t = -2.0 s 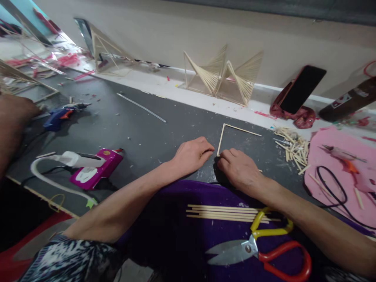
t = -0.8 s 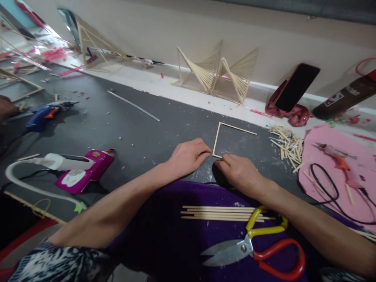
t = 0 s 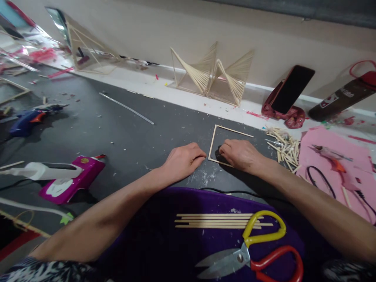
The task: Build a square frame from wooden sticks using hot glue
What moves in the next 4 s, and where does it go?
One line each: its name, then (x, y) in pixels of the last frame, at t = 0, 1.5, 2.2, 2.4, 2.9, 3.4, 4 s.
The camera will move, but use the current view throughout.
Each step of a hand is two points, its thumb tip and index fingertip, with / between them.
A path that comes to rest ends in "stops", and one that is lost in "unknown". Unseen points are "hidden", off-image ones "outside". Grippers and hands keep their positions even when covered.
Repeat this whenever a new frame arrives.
left hand: (203, 158)/(206, 158) (200, 149)/(205, 141) (203, 149)/(204, 145) (204, 149)/(205, 145) (202, 149)/(204, 145) (209, 161)/(210, 159) (211, 160)/(211, 159)
right hand: (224, 155)/(223, 155) (244, 131)/(237, 130) (244, 132)/(242, 133) (257, 130)/(260, 133) (262, 136)/(262, 138) (230, 164)/(228, 164) (229, 162)/(228, 164)

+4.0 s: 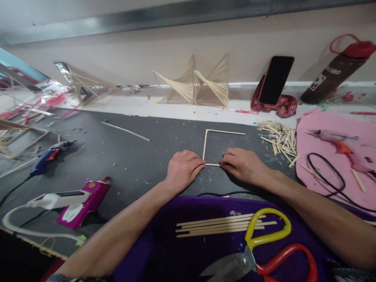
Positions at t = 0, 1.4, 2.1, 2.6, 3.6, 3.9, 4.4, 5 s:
single wooden stick: (226, 132) (226, 132) (223, 132) (225, 134) (216, 133) (213, 133) (226, 134) (226, 134)
left hand: (204, 165)/(205, 164) (193, 152)/(191, 156) (205, 146)/(199, 151) (204, 147)/(201, 149) (205, 138)/(200, 140) (204, 139)/(201, 140) (205, 142)/(203, 142) (196, 170)/(200, 169)
right hand: (223, 165)/(224, 167) (231, 142)/(230, 141) (231, 134)/(230, 133) (232, 134)/(233, 135) (220, 134)/(219, 133) (216, 132)/(217, 133) (215, 145)/(214, 145) (215, 174)/(216, 174)

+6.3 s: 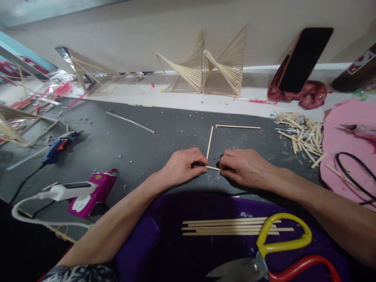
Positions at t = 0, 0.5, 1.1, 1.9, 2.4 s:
single wooden stick: (239, 127) (232, 127) (231, 129) stops
left hand: (205, 169)/(208, 167) (215, 133)/(208, 135) (213, 134)/(211, 131) (210, 127)/(209, 130) (208, 130)/(208, 130)
right hand: (223, 172)/(224, 170) (237, 134)/(235, 132) (238, 129)/(237, 131) (241, 130)/(237, 131) (241, 130)/(236, 131)

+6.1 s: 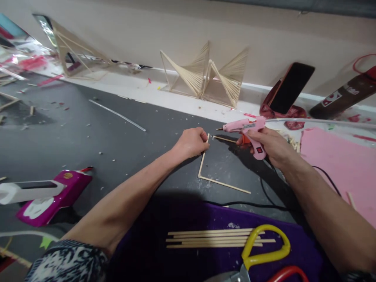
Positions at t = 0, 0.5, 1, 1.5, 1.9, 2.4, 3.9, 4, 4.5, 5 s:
light pink hot glue gun: (249, 131) (246, 133) (248, 133) (248, 133) (248, 133) (248, 133) (243, 135) stops
right hand: (245, 132)/(240, 136) (242, 134)/(238, 142) (246, 133)/(242, 143) (247, 133)/(246, 145) (245, 134)/(246, 147) (246, 133)/(248, 146) (240, 138)/(243, 153) (240, 138)/(244, 153) (239, 139)/(241, 153) (239, 139)/(241, 153)

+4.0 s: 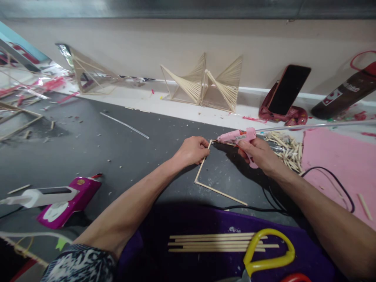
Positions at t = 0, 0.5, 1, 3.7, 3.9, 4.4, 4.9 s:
light pink hot glue gun: (241, 139) (241, 139) (241, 139) (355, 164) (344, 160) stops
right hand: (238, 142)/(243, 156) (237, 142)/(241, 157) (237, 142)/(240, 156) outside outside (231, 146)/(227, 144) (235, 144)/(233, 146)

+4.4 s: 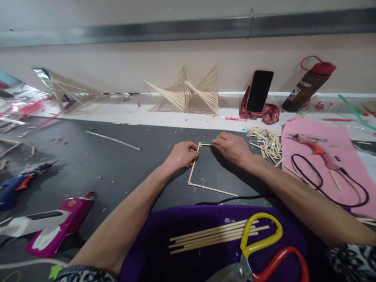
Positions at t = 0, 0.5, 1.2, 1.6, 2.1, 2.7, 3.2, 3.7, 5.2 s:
left hand: (198, 156)/(200, 154) (199, 155)/(198, 153) (199, 157)/(199, 151) (198, 157)/(200, 151) (198, 157)/(200, 152) (198, 157)/(201, 153) (199, 153)/(201, 153) (203, 149)/(204, 147) (200, 147)/(203, 146)

